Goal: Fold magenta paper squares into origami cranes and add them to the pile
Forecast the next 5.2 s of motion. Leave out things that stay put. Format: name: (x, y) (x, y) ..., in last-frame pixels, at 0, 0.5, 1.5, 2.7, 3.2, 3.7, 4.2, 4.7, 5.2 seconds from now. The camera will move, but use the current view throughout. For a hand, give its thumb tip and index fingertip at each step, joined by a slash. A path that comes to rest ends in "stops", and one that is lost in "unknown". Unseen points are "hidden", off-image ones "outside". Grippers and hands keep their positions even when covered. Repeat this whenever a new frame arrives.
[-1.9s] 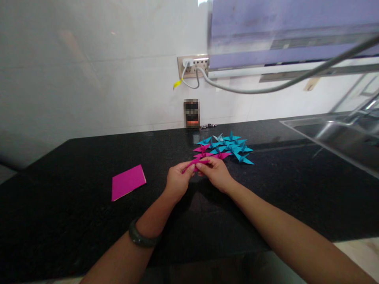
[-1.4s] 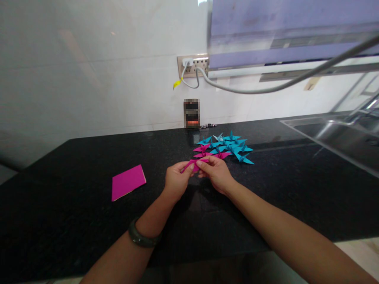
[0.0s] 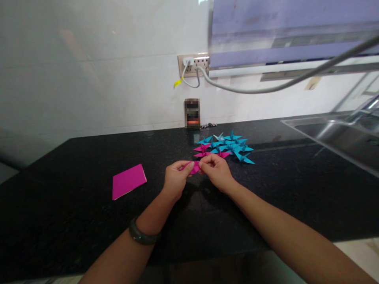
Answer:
left hand: (196, 164)/(194, 163) (196, 165)/(195, 165) (197, 165)/(196, 165) (199, 165)/(198, 165) (198, 167)/(197, 174) (196, 164)/(196, 172) (193, 160)/(192, 164) (196, 165)/(196, 167) (197, 165)/(196, 168)
right hand: (199, 164)/(203, 165) (196, 166)/(199, 167) (195, 168)/(201, 170) (196, 164)/(203, 168) (197, 162)/(198, 167) (203, 156)/(208, 169) (195, 167)/(198, 168) stops

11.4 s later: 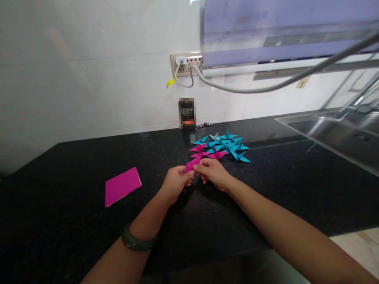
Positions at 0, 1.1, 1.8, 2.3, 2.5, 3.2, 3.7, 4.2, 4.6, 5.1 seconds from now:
partly folded magenta paper crane: (192, 165) (194, 175) (194, 175) (194, 177) (194, 176) (192, 173) (193, 174) (194, 173) (192, 162) (191, 169)
left hand: (197, 172)/(194, 174) (196, 173)/(192, 171) (197, 173)/(193, 171) (196, 176)/(194, 172) (195, 175)/(194, 172) (197, 171)/(193, 169) (195, 171)/(193, 172) (193, 168)/(193, 171) (191, 166)/(191, 165) (193, 167)/(193, 166)
right hand: (192, 167)/(199, 172) (195, 170)/(192, 168) (196, 170)/(191, 171) (198, 173)/(195, 174) (196, 172)/(195, 176) (193, 172)/(195, 173) (194, 171)/(197, 173) (194, 170)/(196, 172) (197, 162)/(197, 163) (195, 167)/(190, 166)

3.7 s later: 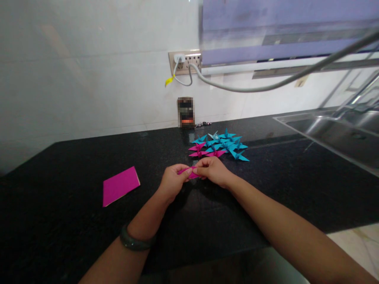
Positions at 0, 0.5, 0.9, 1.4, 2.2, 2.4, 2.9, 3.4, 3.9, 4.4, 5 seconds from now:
partly folded magenta paper crane: (191, 173) (193, 172) (191, 161) (190, 168) (193, 173) (193, 173) (194, 174) (194, 175) (194, 174) (194, 173) (189, 168)
left hand: (194, 170)/(192, 171) (192, 167)/(191, 170) (190, 165)/(190, 164) (192, 166)/(191, 165) (195, 171)/(194, 171) (195, 171)/(193, 171) (193, 172)/(194, 171) (194, 170)/(194, 172) (195, 171)/(192, 170) (194, 171)/(192, 171) (190, 165)/(187, 168)
right hand: (192, 170)/(195, 172) (193, 169)/(194, 171) (196, 162)/(195, 162) (194, 166)/(189, 165) (195, 167)/(193, 169) (196, 168)/(193, 169) (199, 170)/(194, 172) (198, 169)/(194, 172) (194, 169)/(195, 173) (196, 168)/(196, 172) (192, 165)/(194, 158)

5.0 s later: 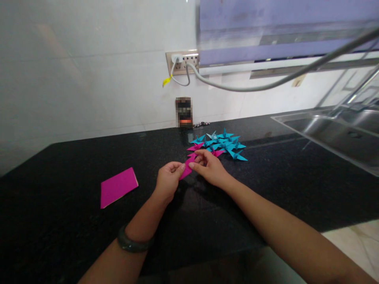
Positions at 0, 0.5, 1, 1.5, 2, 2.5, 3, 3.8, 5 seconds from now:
left hand: (188, 166)/(186, 168) (193, 169)/(192, 169) (193, 171)/(193, 172) (190, 171)/(191, 171) (192, 168)/(191, 168) (192, 167)/(191, 169) (190, 165)/(189, 169) (190, 166)/(188, 168) (190, 165)/(186, 166)
right hand: (190, 165)/(192, 158) (192, 167)/(190, 168) (194, 169)/(192, 171) (190, 171)/(192, 174) (189, 168)/(191, 169) (191, 167)/(193, 172) (189, 169)/(192, 174) (190, 170)/(191, 176) (189, 165)/(191, 167)

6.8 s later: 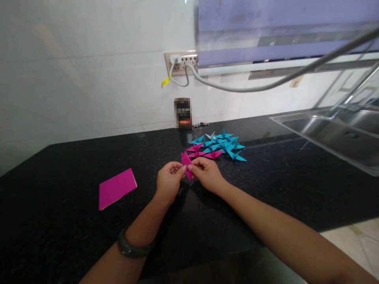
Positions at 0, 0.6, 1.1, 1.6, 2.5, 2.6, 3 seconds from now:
left hand: (188, 167)/(184, 167) (186, 168)/(187, 168) (186, 169)/(187, 170) (187, 169)/(188, 171) stops

